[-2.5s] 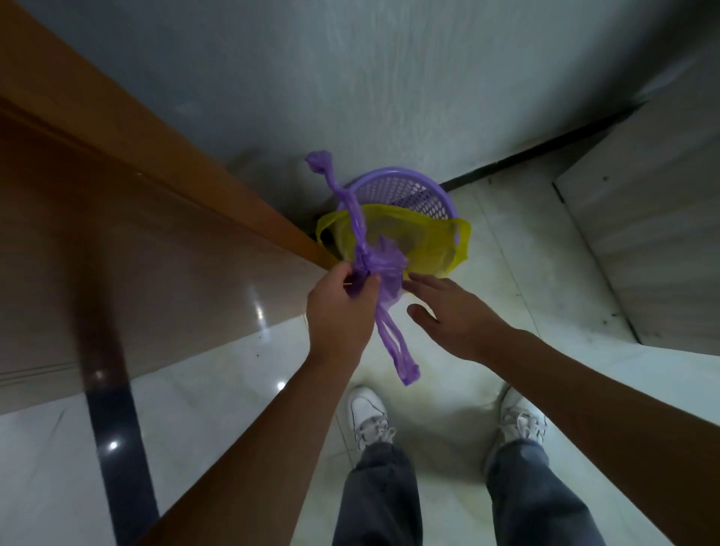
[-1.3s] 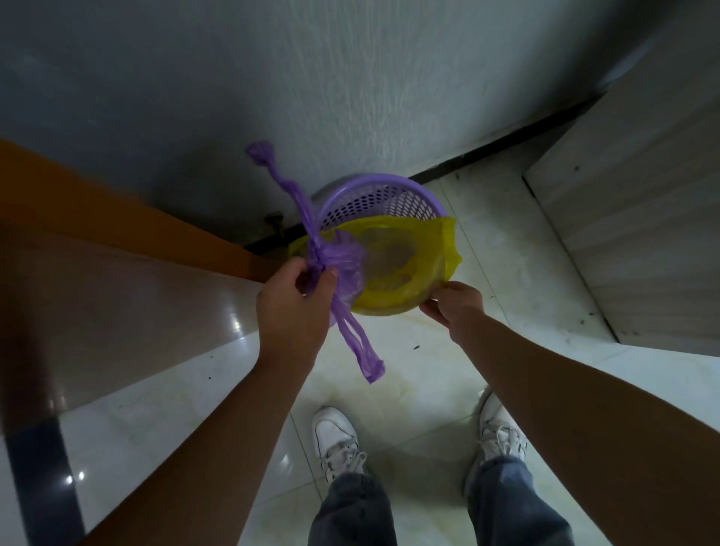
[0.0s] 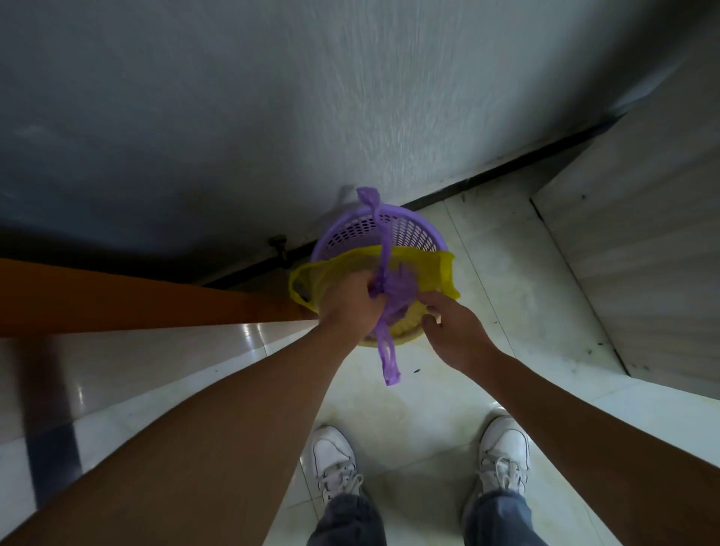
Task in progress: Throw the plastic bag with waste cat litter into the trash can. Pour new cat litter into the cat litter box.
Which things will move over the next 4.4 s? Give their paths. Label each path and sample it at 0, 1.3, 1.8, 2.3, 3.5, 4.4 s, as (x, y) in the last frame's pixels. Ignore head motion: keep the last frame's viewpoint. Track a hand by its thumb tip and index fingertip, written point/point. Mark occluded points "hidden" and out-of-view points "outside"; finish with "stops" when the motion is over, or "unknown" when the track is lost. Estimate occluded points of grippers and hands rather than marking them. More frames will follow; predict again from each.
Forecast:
purple tied plastic bag: (394, 288) (404, 358) hidden hidden hidden hidden
left hand: (383, 296)/(376, 300) (401, 270)/(384, 278) unknown
right hand: (426, 317)/(414, 300) (495, 279)/(492, 239) unknown

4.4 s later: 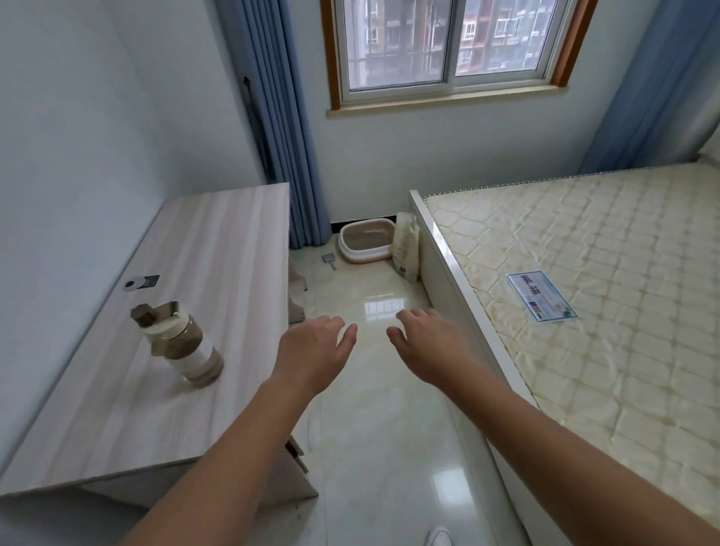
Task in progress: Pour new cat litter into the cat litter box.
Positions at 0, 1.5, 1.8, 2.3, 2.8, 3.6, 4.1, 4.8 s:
left hand: (352, 321)/(338, 329) (357, 161)/(351, 173) (347, 150)/(341, 162) (335, 146)/(331, 155) (344, 148)/(339, 161) (361, 213)/(358, 219) (373, 220)/(371, 223) (395, 224)/(396, 224)
right hand: (391, 324)/(401, 320) (374, 165)/(380, 172) (362, 155)/(367, 161) (352, 150)/(359, 156) (358, 158)/(363, 165) (370, 219)/(373, 222) (381, 222)/(383, 226) (397, 232)/(397, 235)

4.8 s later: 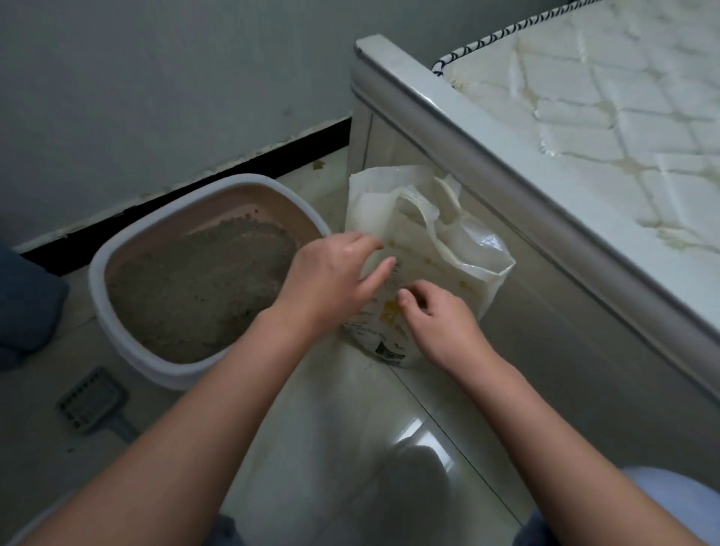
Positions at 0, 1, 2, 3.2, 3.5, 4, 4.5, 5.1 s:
white and yellow cat litter bag: (422, 253) (389, 292) (353, 312) (341, 289) (335, 300) (320, 305) (306, 306) (281, 317)
left hand: (390, 258)/(377, 246) (433, 288)/(464, 234) (365, 259)/(356, 253) (343, 251)/(328, 278) (314, 228)/(308, 263) (249, 227)/(258, 227) (219, 217)/(226, 217) (190, 231)/(202, 235)
right hand: (400, 287)/(397, 293) (454, 319)/(458, 332) (342, 379)/(369, 381) (376, 356)/(389, 376) (393, 330)/(402, 347) (377, 302)/(398, 317) (352, 297)/(383, 308) (305, 301)/(341, 311)

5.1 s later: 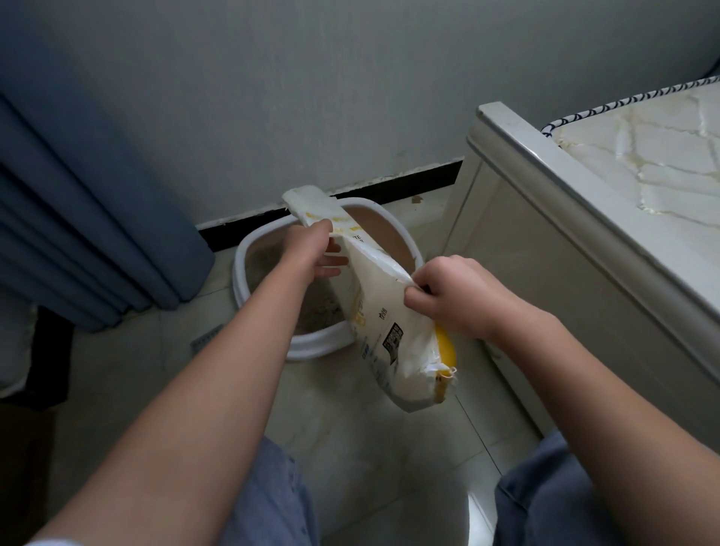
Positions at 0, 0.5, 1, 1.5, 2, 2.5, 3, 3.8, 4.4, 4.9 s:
white and yellow cat litter bag: (380, 304) (348, 313) (323, 315) (316, 311) (315, 313) (327, 314) (335, 305) (384, 308) (316, 314) (332, 314)
left hand: (329, 229)/(333, 234) (296, 225)/(304, 230) (310, 245)/(306, 255) (287, 243)/(283, 247) (292, 249)/(289, 250) (297, 239)/(299, 247) (306, 235)/(313, 237) (355, 226)/(359, 231) (285, 232)/(288, 241) (293, 232)/(296, 242)
right hand: (409, 288)/(437, 299) (365, 292)/(397, 303) (340, 301)/(362, 317) (336, 286)/(355, 303) (321, 333)/(364, 335) (364, 312)/(383, 320) (363, 305)/(387, 312) (406, 299)/(430, 317) (337, 310)/(363, 327) (355, 311)/(381, 327)

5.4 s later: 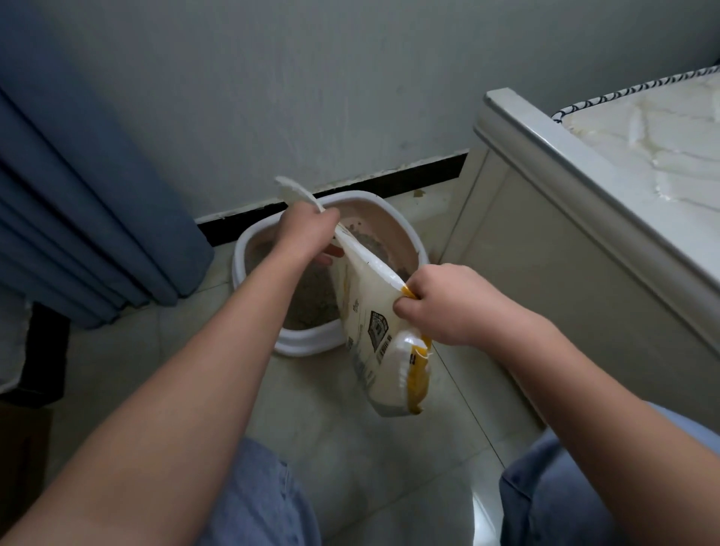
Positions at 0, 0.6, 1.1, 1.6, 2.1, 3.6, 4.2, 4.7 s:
white and yellow cat litter bag: (369, 306) (386, 304) (401, 317) (397, 320) (394, 311) (436, 311) (447, 302) (500, 283)
left hand: (331, 215)/(335, 226) (357, 221)/(363, 238) (388, 248)/(377, 269) (395, 251)/(389, 283) (344, 247)/(324, 204) (377, 232)/(386, 202) (384, 216)/(384, 212) (456, 197)/(459, 196)
right hand: (397, 296)/(423, 314) (423, 319)/(448, 331) (430, 334)/(443, 333) (419, 300)/(413, 309) (434, 306)/(438, 322) (475, 266)/(473, 275) (495, 266)/(490, 283) (554, 273)/(537, 286)

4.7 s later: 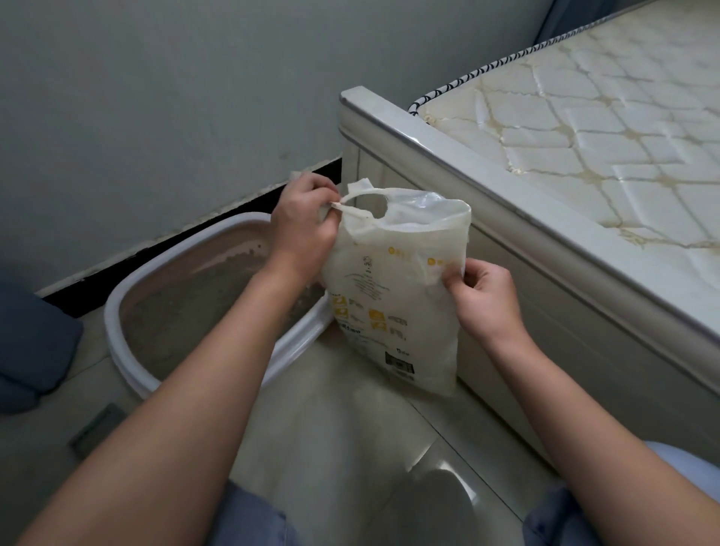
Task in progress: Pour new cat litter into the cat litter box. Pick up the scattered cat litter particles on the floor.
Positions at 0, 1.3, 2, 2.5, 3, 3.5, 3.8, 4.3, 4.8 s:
white and yellow cat litter bag: (394, 290) (414, 292) (404, 309) (385, 315) (309, 383) stops
left hand: (334, 206)/(338, 205) (350, 251)/(343, 249) (372, 253)/(367, 250) (345, 264)/(333, 272) (212, 274)/(204, 305) (69, 351)/(38, 409) outside outside (37, 445)/(13, 446)
right hand: (445, 263)/(433, 279) (466, 296)/(460, 302) (464, 321)/(469, 340) (420, 292)/(415, 368) (283, 297)/(291, 317) (184, 335)/(200, 347) (117, 383)/(137, 394) (72, 428)/(94, 422) (89, 419)/(102, 395)

